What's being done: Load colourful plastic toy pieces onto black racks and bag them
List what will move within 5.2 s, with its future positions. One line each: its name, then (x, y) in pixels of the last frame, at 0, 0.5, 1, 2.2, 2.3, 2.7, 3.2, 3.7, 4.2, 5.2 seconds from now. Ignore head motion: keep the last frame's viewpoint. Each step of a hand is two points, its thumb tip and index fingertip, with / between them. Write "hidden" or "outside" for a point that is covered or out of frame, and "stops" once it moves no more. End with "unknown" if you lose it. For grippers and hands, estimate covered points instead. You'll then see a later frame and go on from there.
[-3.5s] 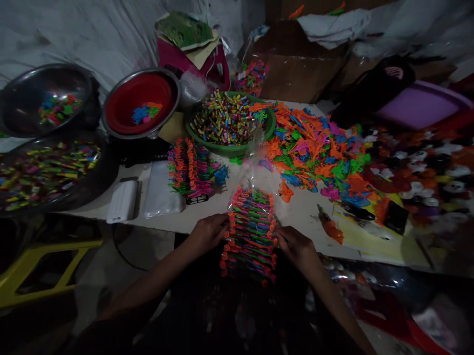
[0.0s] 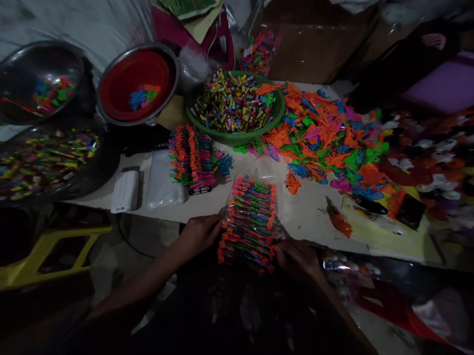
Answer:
clear bag with rack of colourful toys: (250, 222) (247, 221) (245, 219) (244, 220) (245, 220) (244, 218) (244, 218) (244, 222) (251, 199) (262, 186)
left hand: (222, 223)/(224, 222) (219, 219)/(216, 227) (217, 214)/(216, 219) (224, 215)/(216, 219) (230, 217)/(224, 212) (225, 213)/(233, 209) (216, 234)/(219, 225) (215, 251)/(214, 255) (233, 227)/(231, 230) (244, 215)/(245, 215)
right hand: (278, 246)/(275, 250) (275, 245)/(271, 247) (270, 243)/(271, 247) (269, 233)/(270, 230) (266, 233)/(267, 229) (265, 228)/(264, 230) (272, 247)/(269, 235) (276, 261)/(272, 265) (285, 233)/(283, 236) (253, 226)/(252, 222)

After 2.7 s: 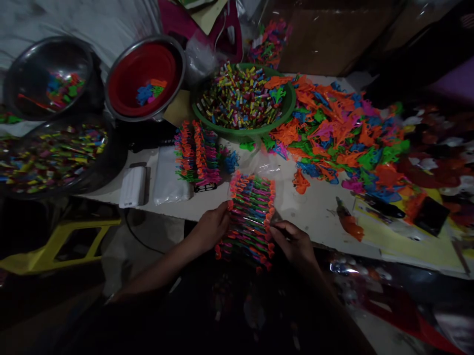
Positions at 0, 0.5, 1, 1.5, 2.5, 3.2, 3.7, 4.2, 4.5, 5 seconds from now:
clear bag with rack of colourful toys: (249, 217) (250, 218) (249, 222) (257, 198) (268, 184) (278, 194) (277, 202) (278, 204) (281, 203) (272, 198)
left hand: (230, 212)/(238, 207) (220, 233)/(223, 224) (219, 249)/(218, 253) (238, 226)/(236, 229) (249, 214)/(250, 214) (253, 227)/(253, 228) (261, 242)/(255, 220) unknown
right hand: (271, 228)/(269, 230) (278, 248)/(275, 235) (281, 262)/(278, 266) (292, 234)/(289, 237) (258, 224)/(257, 221) (260, 231)/(259, 228) (269, 247)/(265, 242) (305, 242)/(298, 238) (292, 253)/(289, 248) (276, 235)/(274, 231)

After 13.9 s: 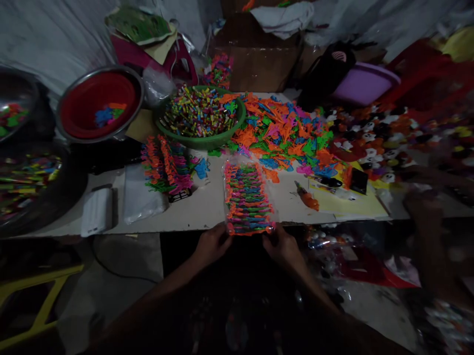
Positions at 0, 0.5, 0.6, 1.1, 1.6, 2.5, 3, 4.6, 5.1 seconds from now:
clear bag with rack of colourful toys: (247, 198) (247, 198) (247, 199) (248, 197) (247, 198) (247, 194) (247, 193) (231, 194) (229, 193)
left hand: (229, 236)/(231, 232) (222, 235)/(223, 240) (223, 236)/(223, 242) (223, 240)/(223, 248) (231, 239)/(231, 241) (248, 232)/(250, 225) (248, 231)/(250, 225) unknown
right hand: (267, 235)/(266, 228) (275, 227)/(275, 220) (272, 227)/(274, 219) (272, 255)/(266, 251) (260, 230)/(255, 242) (268, 225)/(265, 239) (268, 227)/(264, 237) (240, 225)/(235, 230) (235, 221)/(232, 226)

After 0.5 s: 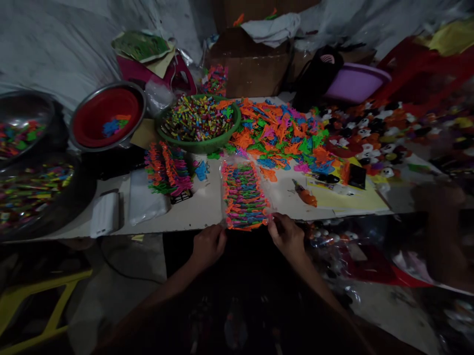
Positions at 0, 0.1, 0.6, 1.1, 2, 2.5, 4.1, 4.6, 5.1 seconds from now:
clear bag with rack of colourful toys: (244, 195) (244, 196) (245, 195) (244, 196) (244, 192) (244, 191) (230, 194) (228, 193) (224, 194)
left hand: (221, 232)/(222, 237) (221, 233)/(223, 239) (222, 236)/(222, 245) (229, 235)/(230, 238) (245, 227)/(247, 221) (245, 227)/(247, 220) unknown
right hand: (270, 221)/(271, 215) (268, 221)/(270, 214) (269, 249)/(264, 246) (258, 226)/(253, 238) (264, 221)/(263, 235) (265, 223)/(262, 233) (239, 224)/(236, 229) (235, 219)/(232, 225) (253, 228)/(261, 232)

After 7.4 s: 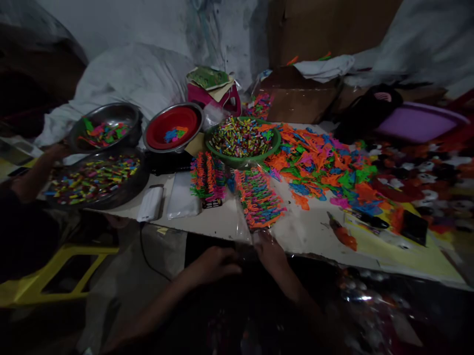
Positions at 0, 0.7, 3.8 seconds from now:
clear bag with rack of colourful toys: (257, 197) (265, 204) (221, 260)
left hand: (236, 266)/(236, 263) (276, 223)/(261, 230) (240, 205)/(239, 201)
right hand: (258, 245)/(254, 236) (262, 252)/(252, 241) (319, 270)/(307, 256)

